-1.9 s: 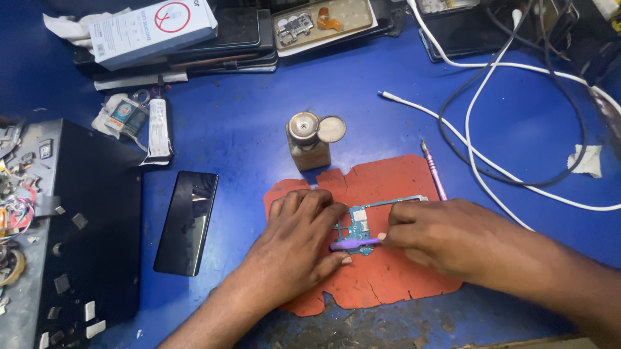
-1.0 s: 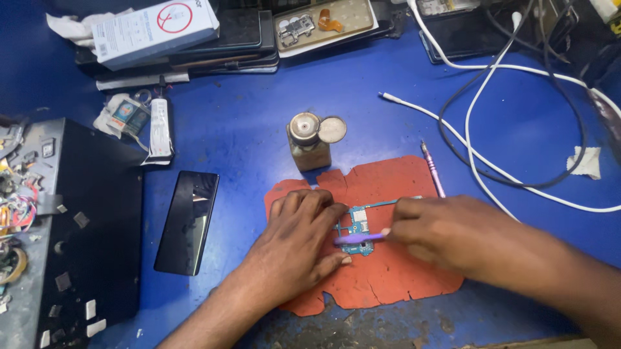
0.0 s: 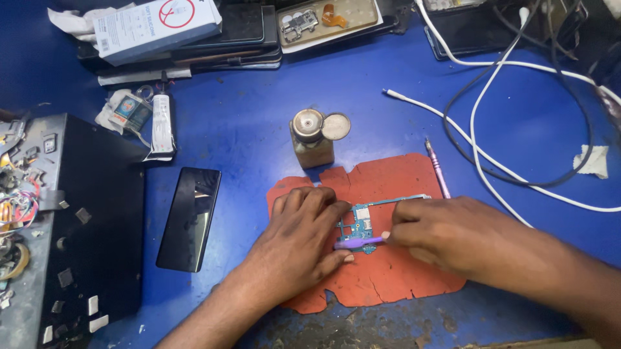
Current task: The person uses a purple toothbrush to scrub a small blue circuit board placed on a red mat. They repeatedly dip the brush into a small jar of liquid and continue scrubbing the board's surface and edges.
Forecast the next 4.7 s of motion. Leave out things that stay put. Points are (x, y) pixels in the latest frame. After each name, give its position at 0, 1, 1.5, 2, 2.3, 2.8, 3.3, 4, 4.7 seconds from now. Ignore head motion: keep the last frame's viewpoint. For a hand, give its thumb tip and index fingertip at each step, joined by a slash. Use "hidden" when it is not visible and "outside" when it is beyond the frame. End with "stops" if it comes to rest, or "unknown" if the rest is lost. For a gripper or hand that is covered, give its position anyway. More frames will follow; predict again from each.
purple toothbrush: (368, 241) (364, 244) (384, 234) (367, 239) (364, 244) (377, 241) (370, 242) (389, 232) (389, 230)
right hand: (422, 252)/(410, 243) (421, 254)/(404, 245) (421, 246)/(411, 239) (419, 251)/(401, 243) (415, 256)/(395, 244) (421, 256)/(408, 247) (420, 255)/(406, 245) (424, 250)/(406, 239) (429, 245)/(411, 233)

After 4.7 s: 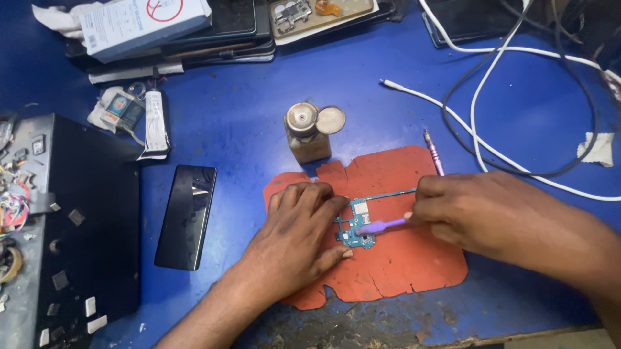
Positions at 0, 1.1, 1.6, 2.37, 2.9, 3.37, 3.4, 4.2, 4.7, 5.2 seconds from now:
purple toothbrush: (388, 224) (367, 240) (378, 236) (376, 236) (377, 237) (400, 223) (402, 215) (397, 178) (378, 212) (383, 206)
small blue circuit board: (357, 223) (357, 223) (358, 223) (358, 223) (359, 222) (358, 223) (357, 223) (351, 239) (351, 230) (350, 232)
left hand: (346, 259)/(343, 203) (349, 258)/(344, 201) (348, 260)/(343, 202) (347, 259)/(344, 202) (348, 259)/(343, 202) (348, 258)/(344, 201) (349, 258)/(344, 201) (337, 216)/(331, 219) (353, 260)/(346, 206) (350, 263)/(350, 201)
right hand: (429, 239)/(410, 227) (422, 252)/(405, 241) (423, 253)/(410, 242) (416, 252)/(401, 241) (420, 252)/(408, 242) (454, 228)/(431, 216) (458, 221)/(435, 208) (438, 183)/(426, 165) (423, 201)/(408, 184) (407, 185)/(405, 173)

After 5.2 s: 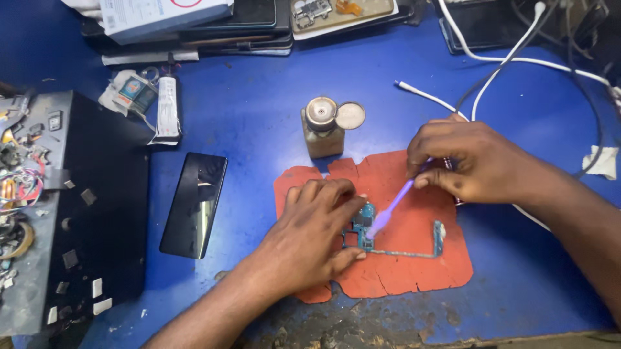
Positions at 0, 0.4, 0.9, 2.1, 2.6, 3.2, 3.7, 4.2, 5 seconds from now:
purple toothbrush: (393, 206) (389, 202) (384, 214) (388, 200) (375, 221) (382, 214) (377, 236) (392, 203) (391, 218)
left hand: (360, 259)/(363, 199) (353, 260)/(366, 206) (350, 262)/(368, 206) (343, 249)/(368, 206) stops
right hand: (418, 186)/(417, 174) (396, 189)/(402, 179) (403, 197)/(406, 189) (406, 185)/(409, 183) (405, 199)/(404, 196) (407, 200)/(407, 195) (410, 201)/(409, 200) (412, 186)/(410, 184) (420, 199)/(414, 197)

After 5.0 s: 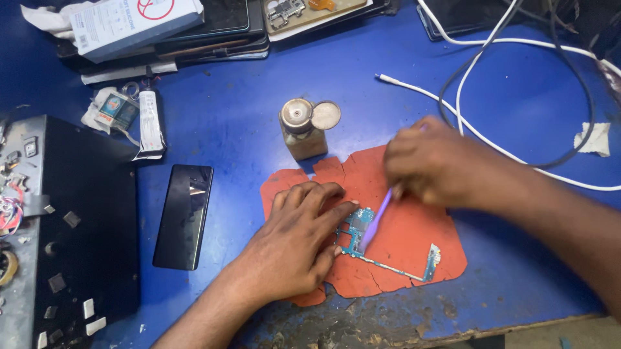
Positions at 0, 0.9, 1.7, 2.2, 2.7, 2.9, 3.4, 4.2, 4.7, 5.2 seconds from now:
purple toothbrush: (378, 216) (369, 221) (363, 223) (374, 203) (363, 226) (366, 211) (375, 200) (363, 227) (377, 195) (365, 235)
right hand: (406, 195)/(399, 193) (396, 197)/(396, 193) (398, 188)/(393, 189) (401, 182)/(394, 182) (400, 190)/(396, 189) (405, 190)/(392, 187) (400, 183)/(395, 182) (402, 191)/(398, 190) (400, 177)/(395, 177) (397, 199)/(393, 195)

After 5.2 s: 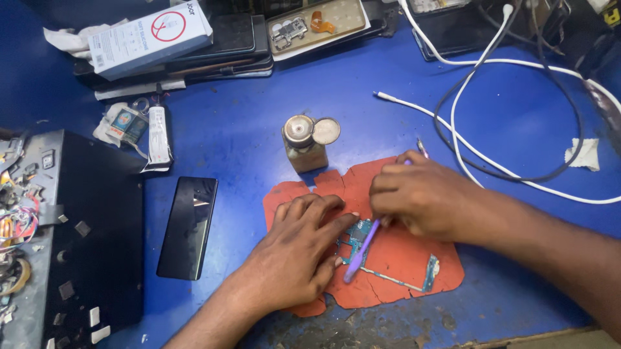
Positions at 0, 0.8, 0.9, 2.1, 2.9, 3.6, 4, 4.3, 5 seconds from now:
purple toothbrush: (365, 246) (371, 213) (363, 233) (364, 241) (374, 222) (363, 246) (369, 231) (366, 232) (373, 207)
right hand: (396, 211)/(391, 208) (403, 198)/(394, 196) (395, 200)/(392, 198) (397, 204)/(395, 205) (410, 198)/(400, 200) (401, 206)/(393, 209) (401, 208)/(397, 206) (403, 206)/(395, 204) (404, 186)/(393, 189)

